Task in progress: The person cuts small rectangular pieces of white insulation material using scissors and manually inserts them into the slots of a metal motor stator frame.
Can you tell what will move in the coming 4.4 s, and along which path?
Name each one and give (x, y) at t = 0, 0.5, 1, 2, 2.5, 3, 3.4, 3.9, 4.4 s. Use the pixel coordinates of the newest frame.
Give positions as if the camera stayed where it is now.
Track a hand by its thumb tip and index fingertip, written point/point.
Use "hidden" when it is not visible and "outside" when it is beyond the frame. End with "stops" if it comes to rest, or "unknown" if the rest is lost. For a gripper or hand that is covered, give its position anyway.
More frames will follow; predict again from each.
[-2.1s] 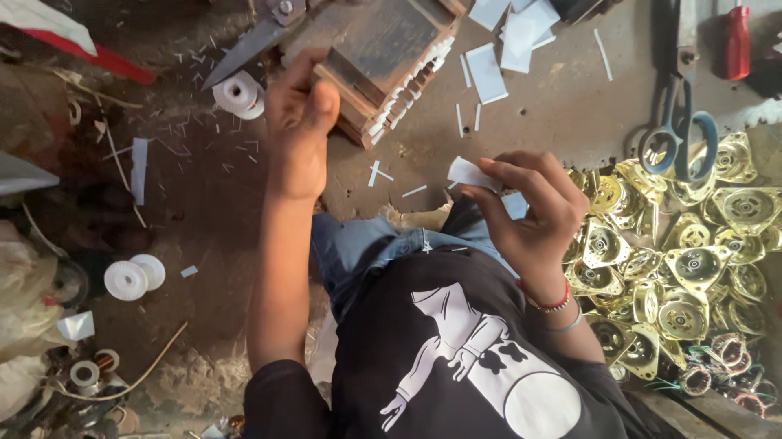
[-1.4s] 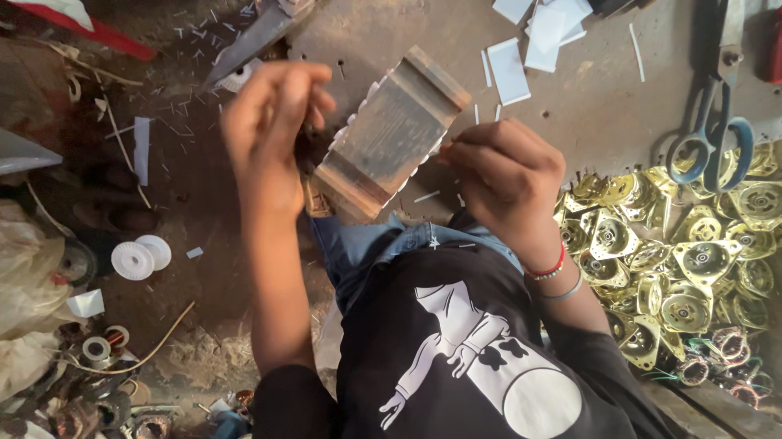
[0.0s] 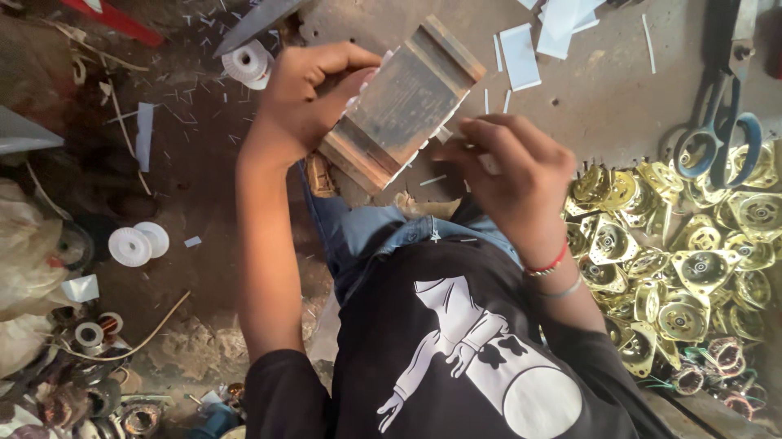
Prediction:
metal motor stator frame: (401, 104) (392, 105) (406, 120) stops
large blue-handled scissors: (731, 85) (731, 85) (731, 85) (697, 163) (662, 209) (571, 247) (561, 245) (607, 269) (564, 252)
white insulation piece: (557, 28) (557, 28) (557, 28) (564, 42) (591, 116) (580, 137) (565, 146) (565, 181) (568, 138)
left hand: (375, 79)/(383, 69) (377, 82)/(384, 70) (268, 150)/(259, 134) (543, 94)/(551, 53) (610, 122)/(614, 96) (561, 134)/(587, 119) (571, 155)/(586, 128) (587, 151)/(585, 127) (564, 144)/(580, 118)
right hand: (453, 141)/(463, 126) (458, 124)/(461, 127) (563, 155)/(576, 152) (621, 222)/(679, 195) (617, 237)/(610, 231) (592, 320)/(534, 288) (554, 313)/(524, 284) (567, 326)/(550, 290) (566, 319)/(528, 285)

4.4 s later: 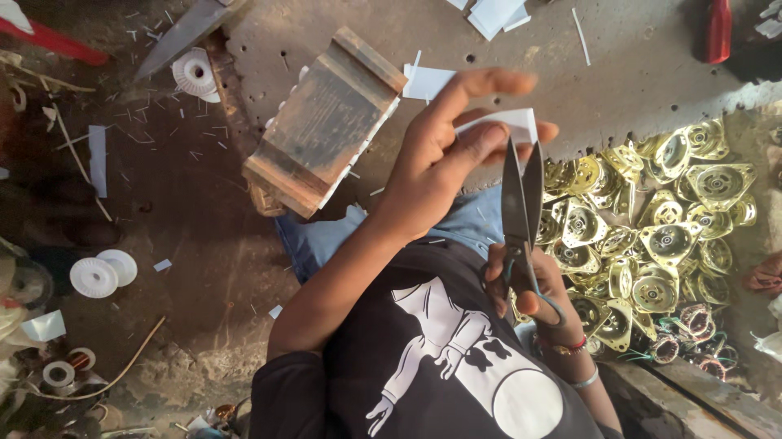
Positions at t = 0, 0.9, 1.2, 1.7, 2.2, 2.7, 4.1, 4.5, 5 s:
metal motor stator frame: (325, 121) (325, 121) (325, 121) (325, 121) (325, 121) (325, 121) (359, 115) (357, 117) (350, 113)
large blue-handled scissors: (519, 238) (511, 240) (640, 174) (666, 91) stops
white insulation piece: (503, 124) (514, 154) (482, 144) (493, 209) (469, 223) (428, 192) (406, 128) (397, 139) (391, 137)
left hand: (501, 131)/(514, 103) (509, 159)/(524, 145) (489, 149)/(504, 126) (491, 226)/(483, 220) (449, 243)/(452, 222) (412, 251)/(394, 232) (371, 94)/(360, 62) (371, 101)/(357, 62) (364, 100)/(356, 63)
right hand: (530, 304)/(495, 274) (485, 297)/(493, 279) (567, 224)/(593, 200) (547, 205)/(536, 196) (501, 218)/(500, 210) (430, 203)/(441, 178) (414, 131)/(411, 129) (409, 150)/(411, 132) (405, 159)/(398, 136)

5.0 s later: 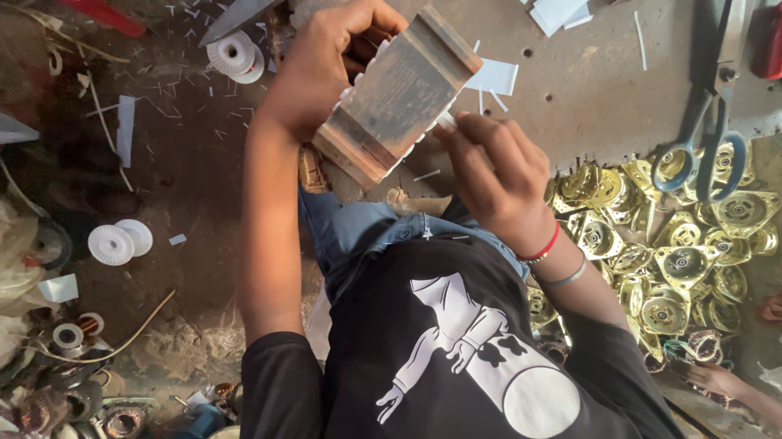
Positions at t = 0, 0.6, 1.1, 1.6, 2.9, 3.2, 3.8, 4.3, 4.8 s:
metal motor stator frame: (397, 95) (396, 94) (395, 95) (393, 95) (405, 109) (394, 101) (416, 119) (345, 162) (347, 185)
left hand: (414, 82)/(410, 43) (404, 86)/(408, 40) (399, 91)/(405, 40) (380, 77)/(394, 45) (334, 99)/(351, 87) (303, 150)/(326, 113) (316, 191)/(324, 98) (243, 188)/(281, 147) (299, 175)/(266, 105)
right hand: (449, 147)/(447, 122) (455, 138)/(441, 113) (462, 104)/(479, 108) (458, 97)/(474, 101) (414, 170)/(438, 165) (388, 172)/(410, 171) (447, 144)/(517, 82) (396, 156)/(366, 112) (359, 179)/(367, 173)

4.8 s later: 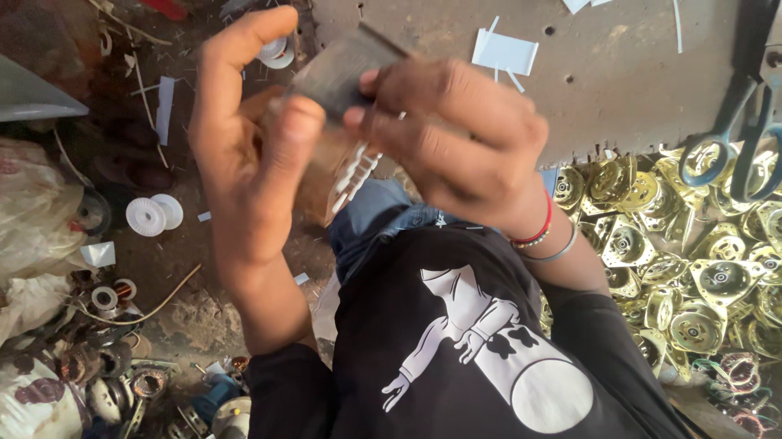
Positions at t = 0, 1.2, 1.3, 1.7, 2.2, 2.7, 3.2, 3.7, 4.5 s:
metal motor stator frame: (336, 122) (409, 24) stops
large blue-handled scissors: (755, 104) (755, 104) (763, 94) (688, 186) (553, 211) (562, 219) stops
white insulation piece: hidden (595, 65) (604, 53) (584, 108) (529, 82) (558, 101) (537, 112) (555, 126) (556, 119)
left hand: (294, 115)/(268, 48) (562, 131)/(586, 97) (570, 105)/(587, 77) (577, 126)/(603, 100) (550, 93)/(550, 55) (557, 117)/(547, 111) (548, 111)/(571, 90) (562, 133)/(581, 111) (535, 118)/(543, 106)
right hand: (353, 125)/(357, 113) (719, 174)/(742, 149) (704, 173)/(742, 148) (615, 223)/(636, 203) (563, 284)/(520, 258) (568, 291)/(524, 266) (562, 292)/(527, 268) (539, 284)/(526, 263) (558, 292)/(524, 256)

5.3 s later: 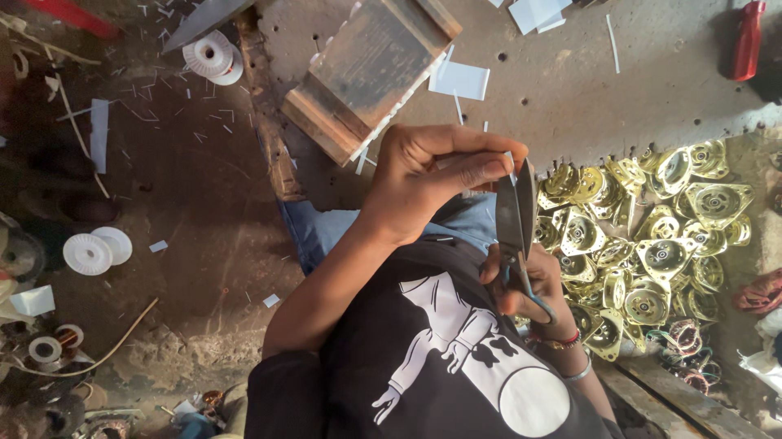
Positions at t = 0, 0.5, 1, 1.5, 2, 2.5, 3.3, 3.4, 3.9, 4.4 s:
metal motor stator frame: (370, 71) (370, 71) (370, 71) (370, 71) (370, 71) (409, 39) (396, 94) (388, 93) (398, 92) (393, 85)
large blue-handled scissors: (516, 250) (698, 131) (704, 80) stops
white insulation piece: (503, 163) (469, 145) (509, 203) (489, 232) (470, 216) (462, 179) (412, 140) (411, 138) (416, 137) (422, 142)
left hand: (498, 164)/(512, 147) (471, 150)/(484, 134) (495, 220)/(500, 204) (477, 264)/(478, 235) (495, 270)/(490, 220) (476, 74)/outside (412, 172)/(329, 41) (407, 183)/(320, 39) (412, 198)/(329, 31) (371, 97)/(348, 108)
right hand: (505, 301)/(488, 279) (636, 196)/(676, 164) (525, 198)/(527, 197) (515, 219)/(516, 217) (476, 231)/(487, 208) (447, 193)/(472, 170) (430, 152)/(432, 139) (431, 148)/(431, 141) (425, 147)/(427, 141) (426, 158)/(441, 147)

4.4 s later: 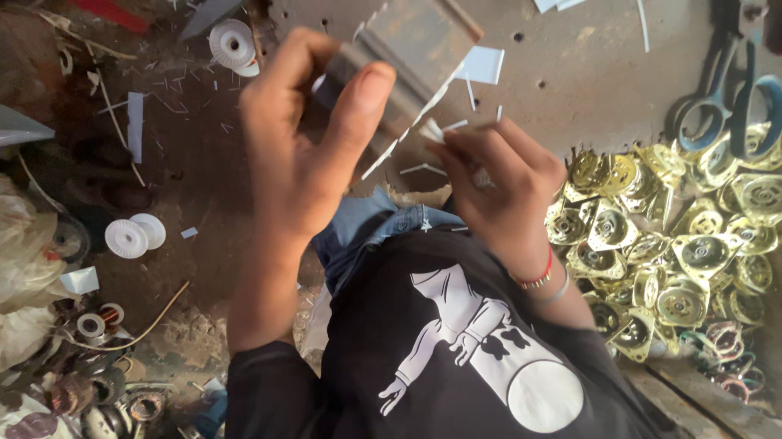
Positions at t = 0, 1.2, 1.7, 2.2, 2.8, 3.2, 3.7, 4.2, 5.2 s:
metal motor stator frame: (393, 71) (376, 90) (388, 88) (386, 88) (375, 84) stops
large blue-handled scissors: (739, 55) (739, 55) (739, 55) (739, 55) (739, 55) (739, 55) (715, 110) (520, 223) (517, 216)
white insulation piece: (431, 130) (406, 135) (413, 131) (410, 134) (447, 158) (491, 166) (495, 136) (521, 138) (525, 140)
left hand: (371, 83)/(352, 96) (353, 93)/(353, 49) (366, 81)/(371, 24) (371, 89)/(370, 27) (325, 123)/(305, 105) (479, 174)/(478, 162) (495, 158)/(502, 152) (512, 150)/(518, 156) (522, 156)/(518, 171)
right hand: (436, 147)/(450, 136) (424, 139)/(418, 128) (420, 148)/(423, 126) (408, 162)/(422, 135) (462, 177)/(471, 167) (611, 165)/(623, 139) (669, 176)/(713, 151) (528, 300)/(489, 243) (501, 290)/(487, 234)

